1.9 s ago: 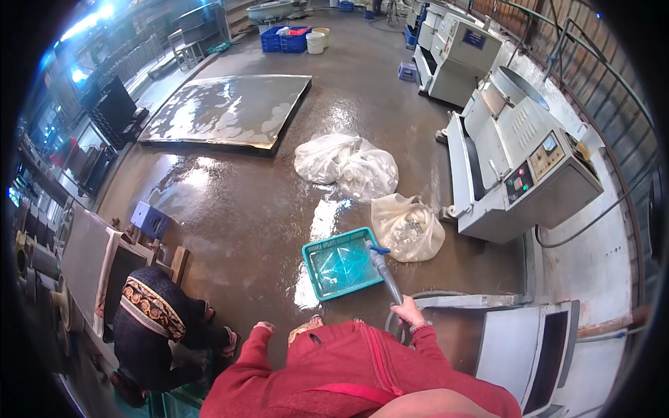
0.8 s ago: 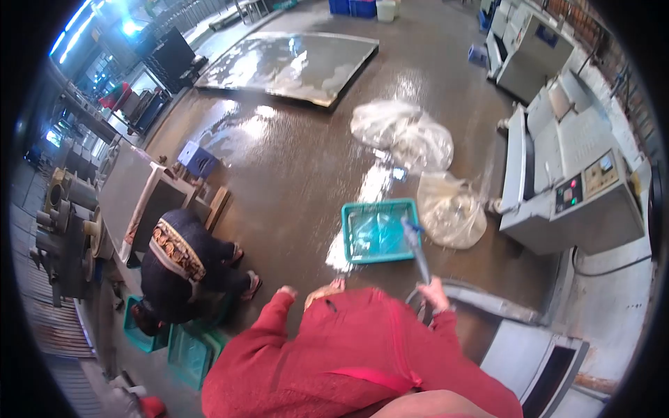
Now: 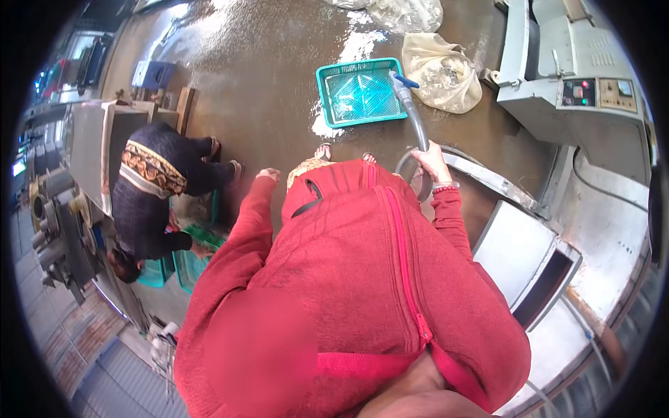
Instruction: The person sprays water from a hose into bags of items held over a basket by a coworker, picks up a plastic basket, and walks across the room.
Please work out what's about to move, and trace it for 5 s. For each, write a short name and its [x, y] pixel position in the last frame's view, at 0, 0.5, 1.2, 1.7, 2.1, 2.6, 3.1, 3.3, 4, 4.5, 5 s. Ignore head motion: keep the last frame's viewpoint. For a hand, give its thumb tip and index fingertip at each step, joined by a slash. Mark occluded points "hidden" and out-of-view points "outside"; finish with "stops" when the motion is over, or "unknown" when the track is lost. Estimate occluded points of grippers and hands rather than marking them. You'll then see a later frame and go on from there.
grey hose with blue valve: [413, 113] [412, 113] [396, 109] [397, 109] [395, 107] [388, 121] [382, 128] [380, 129] [382, 124] [426, 149] [401, 122]
left hand: [278, 176]/[280, 175] [268, 185]/[268, 179] [271, 203]/[271, 199] unknown
right hand: [414, 152]/[419, 152] [413, 151]/[417, 148] [405, 153]/[410, 151] [403, 148]/[408, 145] [402, 148]/[405, 145] [395, 155]/[399, 153] [389, 166]/[394, 162] [389, 165]/[395, 161] [390, 165]/[394, 160] [427, 187]/[432, 184] [406, 162]/[412, 160]

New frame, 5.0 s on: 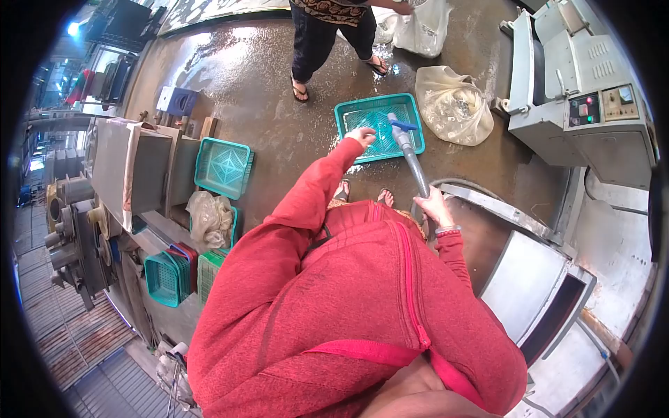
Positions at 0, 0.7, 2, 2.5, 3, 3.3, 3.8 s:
grey hose with blue valve: [412, 160] [413, 170] [386, 147] [392, 148] [390, 146] [389, 144] [396, 151]
left hand: [374, 139]/[373, 132] [420, 140]/[412, 136] [279, 230]/[277, 235] [275, 214]/[275, 223] [276, 227]/[280, 240] [278, 215]/[283, 224] [286, 238]/[291, 248]
right hand: [417, 199]/[423, 197] [421, 216]/[428, 209] [394, 155]/[397, 143] [397, 157]/[402, 147] [396, 155]/[401, 144] [397, 150]/[400, 139] [391, 152]/[401, 143]

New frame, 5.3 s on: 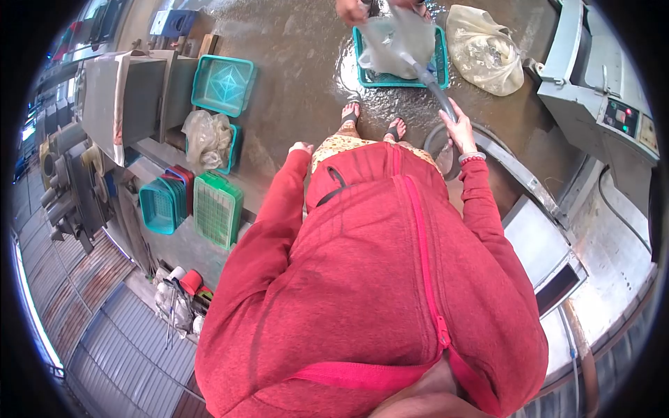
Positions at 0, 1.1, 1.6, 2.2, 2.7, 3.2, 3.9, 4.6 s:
grey hose with blue valve: [439, 94] [442, 130] [439, 140] [464, 142] [459, 135] [445, 153] [456, 146] [477, 128]
left hand: [311, 145]/[309, 146] [439, 90]/[433, 86] [431, 89]/[422, 86] [463, 113]/[462, 95] [375, 89]/[372, 88] [379, 72]/[376, 67] [434, 77]/[433, 79] [355, 102]/[351, 99]
right hand: [442, 114]/[450, 101] [438, 148]/[448, 133] [437, 168]/[444, 158] [473, 193]/[476, 190] [435, 153]/[439, 155] [429, 162]/[432, 165] [438, 168]/[441, 170] [462, 164]/[465, 165]

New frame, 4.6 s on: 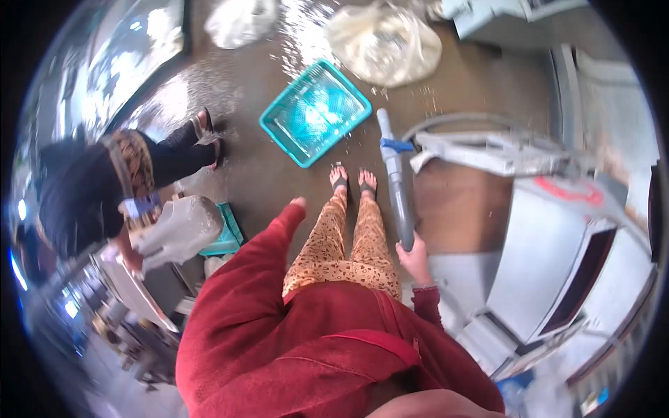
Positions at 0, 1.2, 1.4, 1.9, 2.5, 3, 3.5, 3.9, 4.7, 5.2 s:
grey hose with blue valve: [396, 188] [302, 231] [270, 273] [299, 273] [279, 273] [295, 268] [327, 243] [339, 221] [327, 220] [297, 236]
left hand: [303, 207]/[299, 205] [260, 289]/[258, 286] [235, 269]/[232, 260] [288, 238]/[287, 227] [266, 243]/[260, 233] [273, 229]/[273, 225] [320, 181]/[312, 176] [339, 160]/[333, 154] [300, 225]/[297, 218] [263, 287]/[268, 289]
right hand: [399, 243]/[405, 240] [340, 264]/[340, 256] [308, 304]/[308, 290] [299, 312]/[304, 294] [296, 316]/[298, 299] [324, 312]/[327, 301] [337, 292]/[346, 261] [343, 265]/[354, 238] [342, 248]/[344, 221] [319, 262]/[317, 236]

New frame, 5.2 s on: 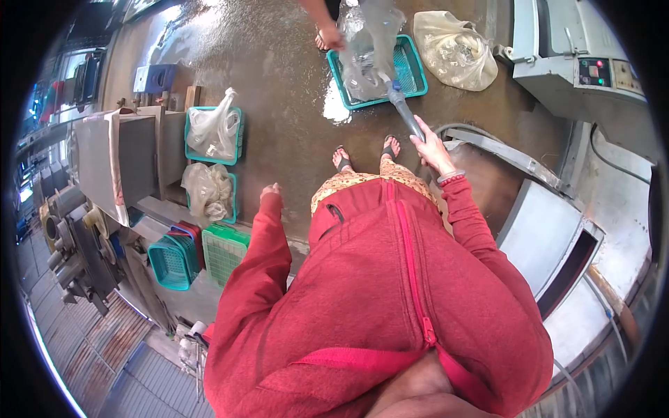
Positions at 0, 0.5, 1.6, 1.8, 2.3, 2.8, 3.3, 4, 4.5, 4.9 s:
grey hose with blue valve: [403, 109] [404, 118] [403, 108] [404, 109] [404, 111] [409, 113] [414, 119] [407, 121] [431, 124] [446, 130]
left hand: [276, 184]/[278, 190] [290, 176]/[275, 163] [292, 179]/[289, 176] [290, 179]/[288, 177] [288, 182]/[288, 180] [294, 175]/[295, 174] [412, 83]/[401, 91] [413, 76]/[394, 71] [423, 86]/[413, 81] [449, 91]/[438, 74]
right hand: [414, 138]/[419, 119] [411, 146]/[418, 125] [414, 138]/[419, 116] [414, 137]/[419, 114] [415, 143]/[420, 120] [418, 145]/[424, 123] [423, 155]/[432, 130] [421, 157]/[432, 131] [458, 168]/[460, 160] [460, 186]/[462, 176]

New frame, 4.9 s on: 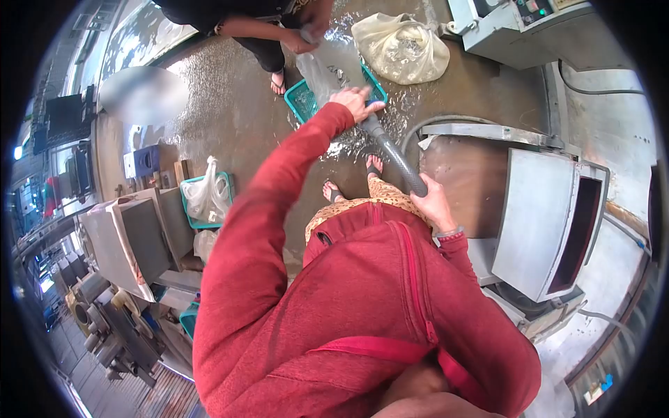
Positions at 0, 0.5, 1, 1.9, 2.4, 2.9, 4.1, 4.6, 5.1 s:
grey hose with blue valve: [386, 143] [456, 105] [423, 95] [359, 137] [342, 151] [347, 150] [379, 146] [382, 127] [442, 123]
left hand: [377, 103]/[363, 90] [291, 235]/[288, 233] [299, 230]/[298, 230] [281, 269]/[283, 270] [275, 262]/[276, 261] [277, 262]/[277, 259] [280, 251]/[282, 247] [286, 260]/[284, 255] [278, 225]/[269, 216]
right hand: [416, 193]/[417, 181] [450, 149]/[455, 145] [430, 147]/[433, 142] [357, 163]/[365, 163] [343, 176]/[351, 176] [348, 179]/[357, 178] [372, 173]/[383, 173] [379, 171]/[388, 169] [430, 164]/[437, 165]

